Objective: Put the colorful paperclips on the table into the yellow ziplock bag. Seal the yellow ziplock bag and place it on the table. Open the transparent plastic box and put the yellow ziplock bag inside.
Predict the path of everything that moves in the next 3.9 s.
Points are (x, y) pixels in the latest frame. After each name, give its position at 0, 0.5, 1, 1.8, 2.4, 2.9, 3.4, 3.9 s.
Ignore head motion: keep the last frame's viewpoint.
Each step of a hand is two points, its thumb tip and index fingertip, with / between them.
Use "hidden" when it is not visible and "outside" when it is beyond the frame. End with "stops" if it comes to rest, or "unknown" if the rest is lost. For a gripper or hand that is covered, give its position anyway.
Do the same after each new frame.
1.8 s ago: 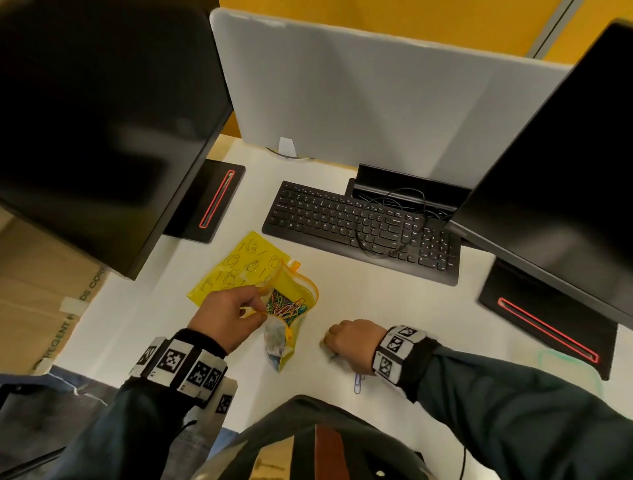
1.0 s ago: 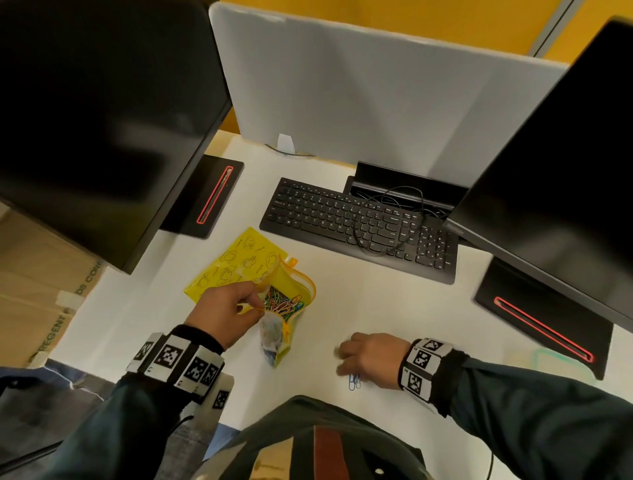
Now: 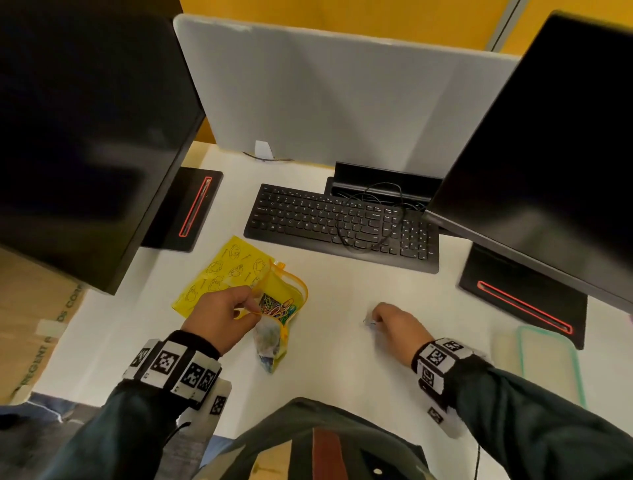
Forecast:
yellow ziplock bag of paperclips: (277, 316) (294, 320) (318, 311) (358, 316) (355, 256) (350, 255) stops
transparent plastic box: (544, 366) (544, 366) (544, 366) (544, 366) (454, 352) (404, 344) (350, 337) (341, 335)
clear lid with green rim: (551, 364) (551, 364) (551, 364) (551, 364) (463, 347) (413, 338) (354, 327) (347, 329)
left hand: (256, 317)/(257, 319) (280, 309)/(275, 311) (316, 308)/(310, 307) (344, 301)/(340, 304) (339, 283)/(345, 260) (364, 298)/(358, 310) (345, 312)/(318, 319) (341, 362)/(315, 379)
right hand: (381, 325)/(374, 325) (286, 274)/(283, 268) (336, 299)/(344, 311) (385, 303)/(380, 314) (498, 310)/(533, 288) (406, 326)/(410, 286) (350, 316)/(367, 332) (341, 286)/(350, 278)

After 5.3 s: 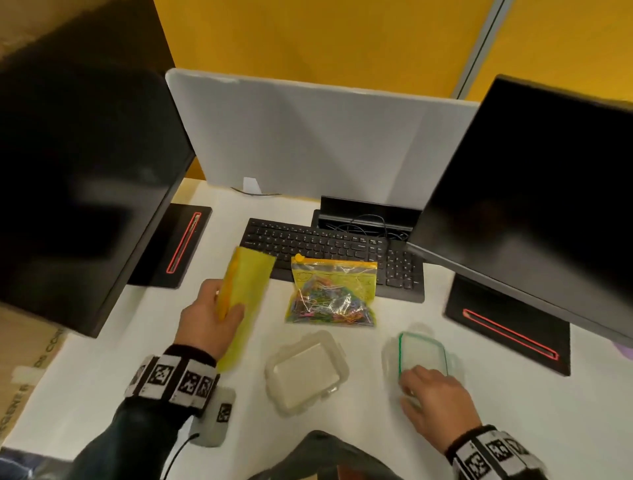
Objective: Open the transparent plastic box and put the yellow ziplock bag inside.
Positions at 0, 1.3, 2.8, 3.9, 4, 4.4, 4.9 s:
empty yellow printed ziplock bag: (243, 300) (329, 334) (308, 366) (315, 369) (316, 368) (322, 371) (317, 369)
transparent plastic box: (306, 372) (306, 372) (306, 372) (306, 372) (306, 372) (306, 372) (323, 375)
clear lid with green rim: (423, 361) (422, 377) (422, 377) (422, 373) (415, 363) (401, 369) (336, 350)
left hand: (240, 304)/(230, 289) (303, 329)/(299, 327) (275, 365)/(285, 352) (312, 388)/(296, 366) (313, 390)/(297, 368) (308, 394)/(302, 377) (312, 378)/(304, 360)
right hand: (403, 423)/(405, 398) (357, 307)/(360, 307) (336, 344)/(316, 355) (412, 409)/(403, 394) (407, 406)/(407, 396) (425, 343)/(406, 351) (367, 364)/(356, 341)

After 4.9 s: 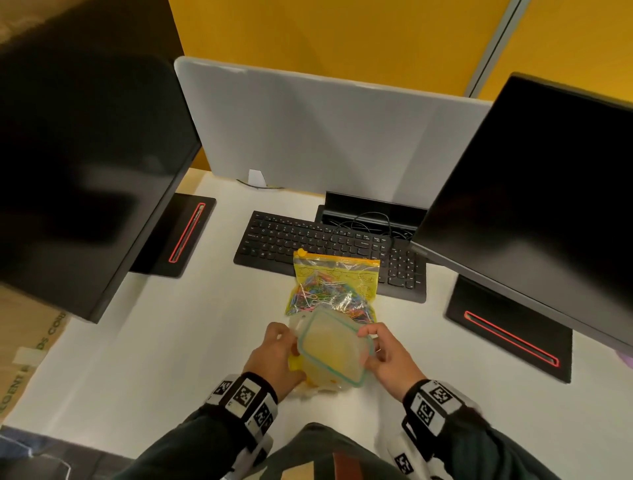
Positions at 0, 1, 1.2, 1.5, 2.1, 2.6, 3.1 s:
empty yellow printed ziplock bag: (315, 364) (325, 364) (331, 364) (333, 360) (332, 358) (373, 353) (416, 348)
transparent plastic box: (319, 370) (322, 367) (331, 365) (338, 360) (339, 358) (362, 368) (429, 336)
clear lid with green rim: (334, 346) (326, 355) (333, 355) (338, 350) (338, 351) (358, 363) (428, 335)
left hand: (309, 373)/(302, 355) (310, 351)/(303, 340) (308, 344)/(304, 332) (315, 339)/(311, 326) (309, 330)/(298, 349) (344, 398)/(349, 330) (302, 353)/(292, 309)
right hand: (365, 362)/(355, 339) (354, 345)/(338, 316) (361, 344)/(364, 318) (359, 349)/(365, 346) (359, 342)/(363, 364) (334, 390)/(341, 321) (398, 353)/(439, 348)

